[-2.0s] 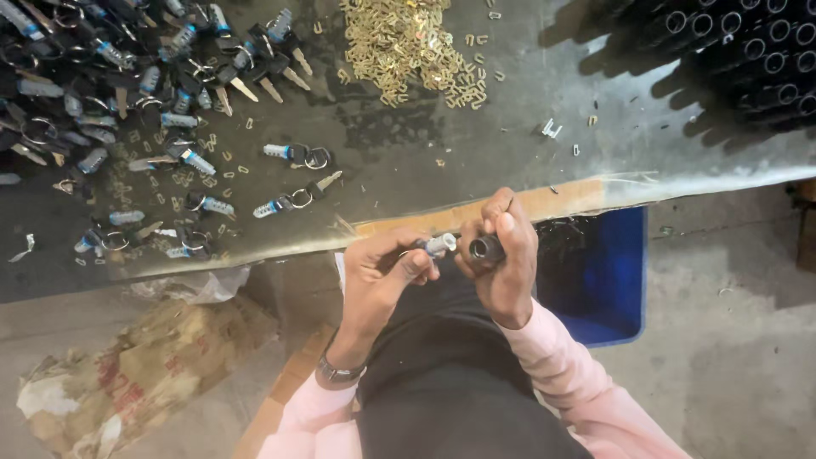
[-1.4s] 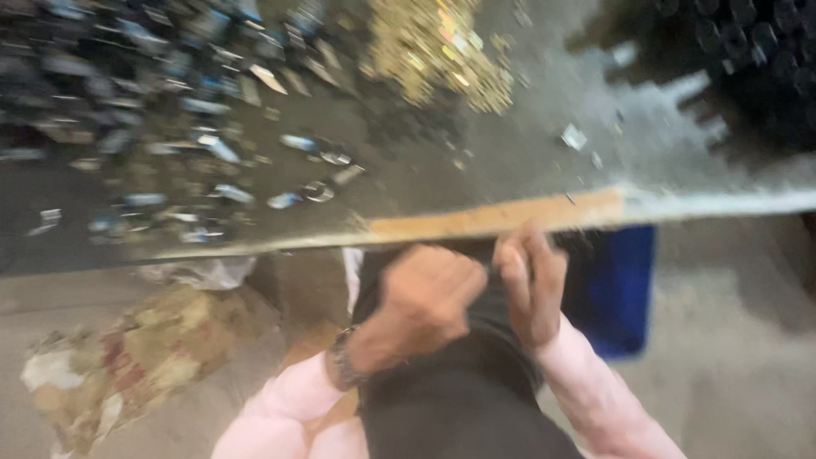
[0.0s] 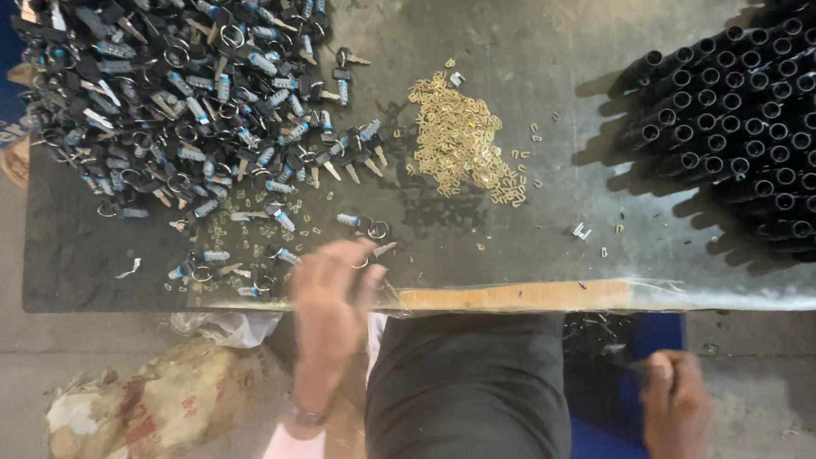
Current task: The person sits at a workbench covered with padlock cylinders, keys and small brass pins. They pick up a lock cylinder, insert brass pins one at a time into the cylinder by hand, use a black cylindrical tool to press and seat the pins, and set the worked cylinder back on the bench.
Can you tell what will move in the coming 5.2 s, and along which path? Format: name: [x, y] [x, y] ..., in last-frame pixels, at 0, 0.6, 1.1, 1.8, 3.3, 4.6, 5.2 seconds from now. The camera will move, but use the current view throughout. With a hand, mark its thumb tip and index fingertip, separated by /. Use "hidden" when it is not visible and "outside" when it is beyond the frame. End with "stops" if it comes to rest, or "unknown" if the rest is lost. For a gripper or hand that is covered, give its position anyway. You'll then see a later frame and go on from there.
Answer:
silver lock cylinder with keys: [362, 261] [362, 240] [478, 342] [594, 450] [501, 392] [403, 363] [392, 342]
left hand: [382, 270]/[372, 244] [351, 260]/[345, 250] [468, 338]/[464, 346] [488, 276]/[494, 213] [413, 308]/[421, 296] [322, 356]/[310, 352] [340, 336]/[338, 326]
right hand: [659, 355]/[653, 359] [497, 345]/[486, 328] [456, 375]/[459, 372] [595, 449]/[548, 432] [515, 397]/[484, 382] [410, 411]/[407, 368] [408, 401]/[411, 366]

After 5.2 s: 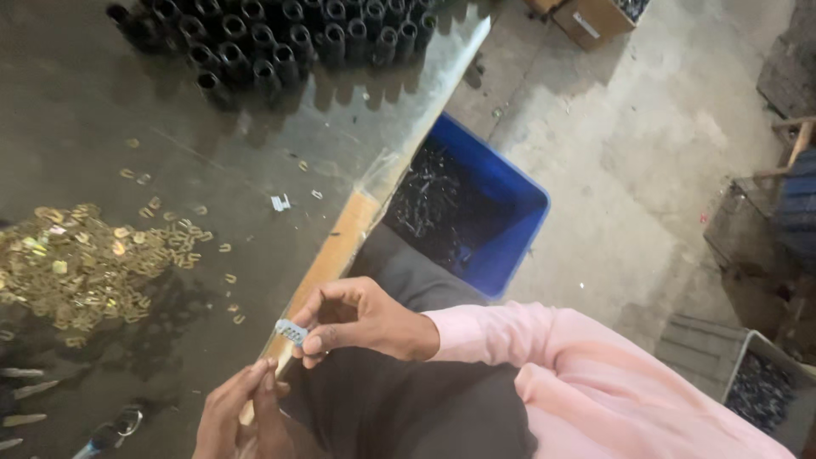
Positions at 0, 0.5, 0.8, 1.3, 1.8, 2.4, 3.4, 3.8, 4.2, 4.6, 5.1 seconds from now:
silver lock cylinder with keys: [293, 334] [314, 335] [309, 335] [312, 333] [322, 356] [314, 326] [276, 296] [262, 328] [355, 292] [306, 287] [296, 286]
left hand: [268, 370]/[257, 367] [275, 370]/[258, 371] [271, 355]/[254, 362] [276, 349]/[259, 357] [316, 364]/[298, 344] [285, 350]/[253, 343] [199, 456]/outside [307, 355]/[293, 301] [298, 354]/[287, 295] [289, 352]/[288, 291] [301, 355]/[293, 307]
right hand: [311, 345]/[298, 332] [325, 344]/[319, 328] [321, 342]/[315, 330] [325, 340]/[319, 327] [341, 360]/[335, 347] [324, 342]/[309, 318] [278, 302]/[283, 281] [295, 315]/[288, 300] [319, 305]/[324, 292] [313, 300]/[316, 280] [305, 295]/[298, 277]

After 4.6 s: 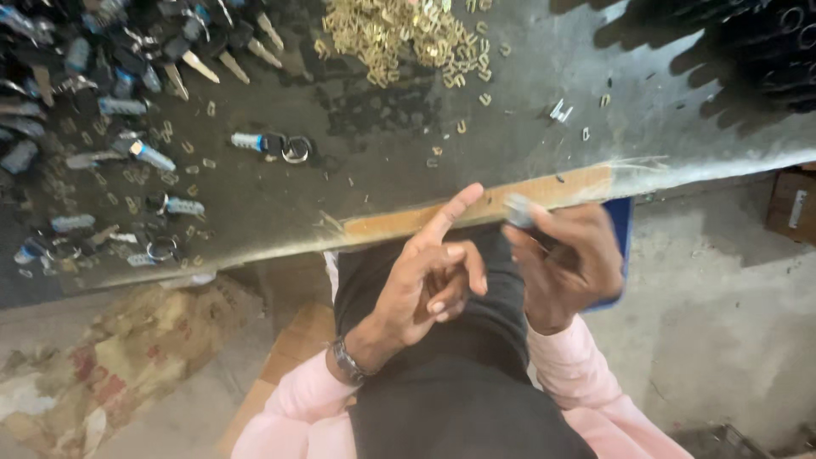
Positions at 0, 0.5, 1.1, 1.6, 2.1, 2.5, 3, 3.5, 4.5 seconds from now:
silver lock cylinder with keys: [520, 213] [509, 202] [466, 228] [447, 235] [432, 244] [443, 244] [452, 249] [458, 284] [447, 252]
left hand: [456, 247]/[478, 192] [461, 259]/[479, 212] [350, 228]/[321, 188] [352, 251]/[321, 210] [378, 277]/[371, 268] [427, 258]/[419, 252] [435, 257]/[427, 250] [436, 269]/[420, 270] [428, 257]/[421, 253]
right hand: [510, 227]/[539, 218] [503, 215]/[526, 198] [471, 240]/[477, 216] [456, 249]/[451, 229] [445, 258]/[438, 241] [453, 261]/[450, 243] [459, 259]/[460, 238] [466, 291]/[464, 269] [461, 264]/[455, 254]

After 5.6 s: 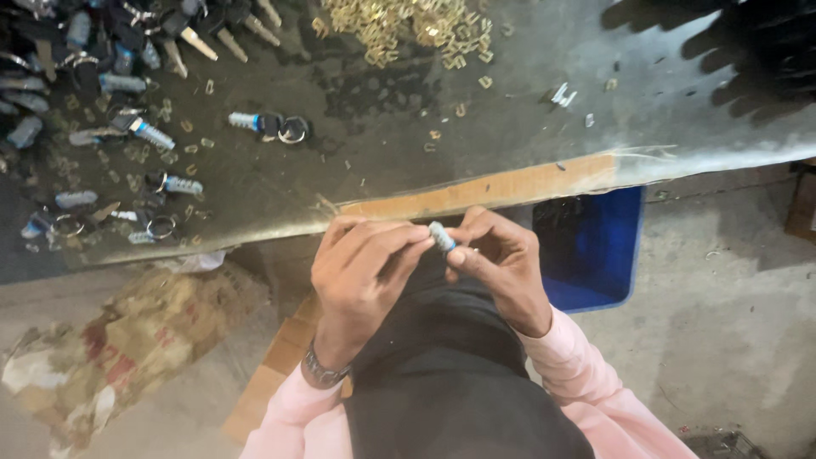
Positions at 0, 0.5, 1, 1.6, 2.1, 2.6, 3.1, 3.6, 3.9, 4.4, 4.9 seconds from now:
silver lock cylinder with keys: [444, 240] [429, 266] [420, 238] [424, 237] [460, 234] [479, 239] hidden hidden hidden hidden hidden
silver lock cylinder with keys: [268, 125] [268, 125] [268, 125] [268, 125] [268, 125] [268, 125] [268, 125] [279, 122] [506, 213] [510, 217] [488, 229]
black tubular lock housing: hidden hidden hidden [597, 185] [526, 235] [511, 241] [510, 267] hidden hidden hidden hidden
left hand: [427, 241]/[417, 231] [431, 281]/[435, 261] [415, 248]/[436, 221] [410, 249]/[424, 243] [446, 238]/[455, 239] [462, 244]/[456, 236] [472, 293]/[481, 266] [286, 133]/[270, 128] [460, 217]/[436, 179] [431, 230]/[429, 224] [461, 230]/[460, 211]
right hand: [453, 257]/[454, 245] [520, 229]/[525, 201] outside [587, 204]/[597, 162] [559, 229]/[545, 212] [527, 226]/[524, 220] [529, 259]/[524, 265] [514, 239]/[531, 227] [472, 205]/[479, 192] [524, 231]/[499, 212] [494, 246]/[494, 227]

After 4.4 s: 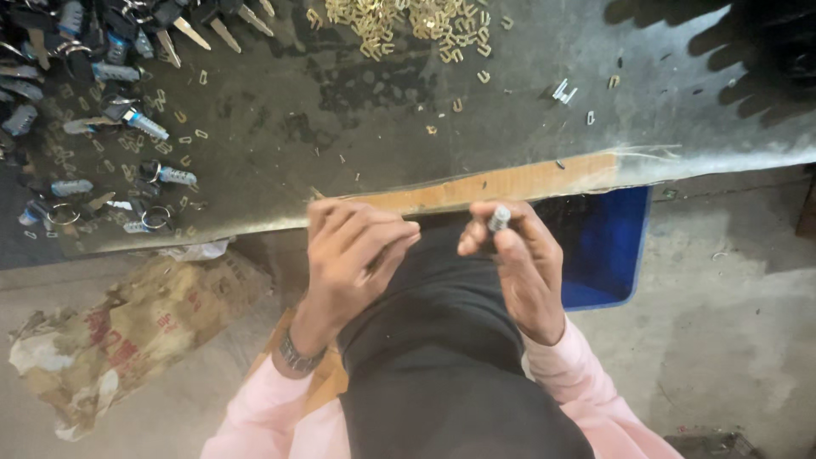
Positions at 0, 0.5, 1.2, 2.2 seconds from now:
silver lock cylinder with keys: [498, 219] [474, 232] [469, 244] [431, 228]
left hand: [411, 233]/[408, 226] [439, 235]/[437, 215] [454, 243]/[454, 222] [412, 241]/[437, 208]
right hand: [508, 236]/[483, 215] [476, 251]/[479, 230] [466, 262]/[479, 248] [659, 92]/[714, 56]

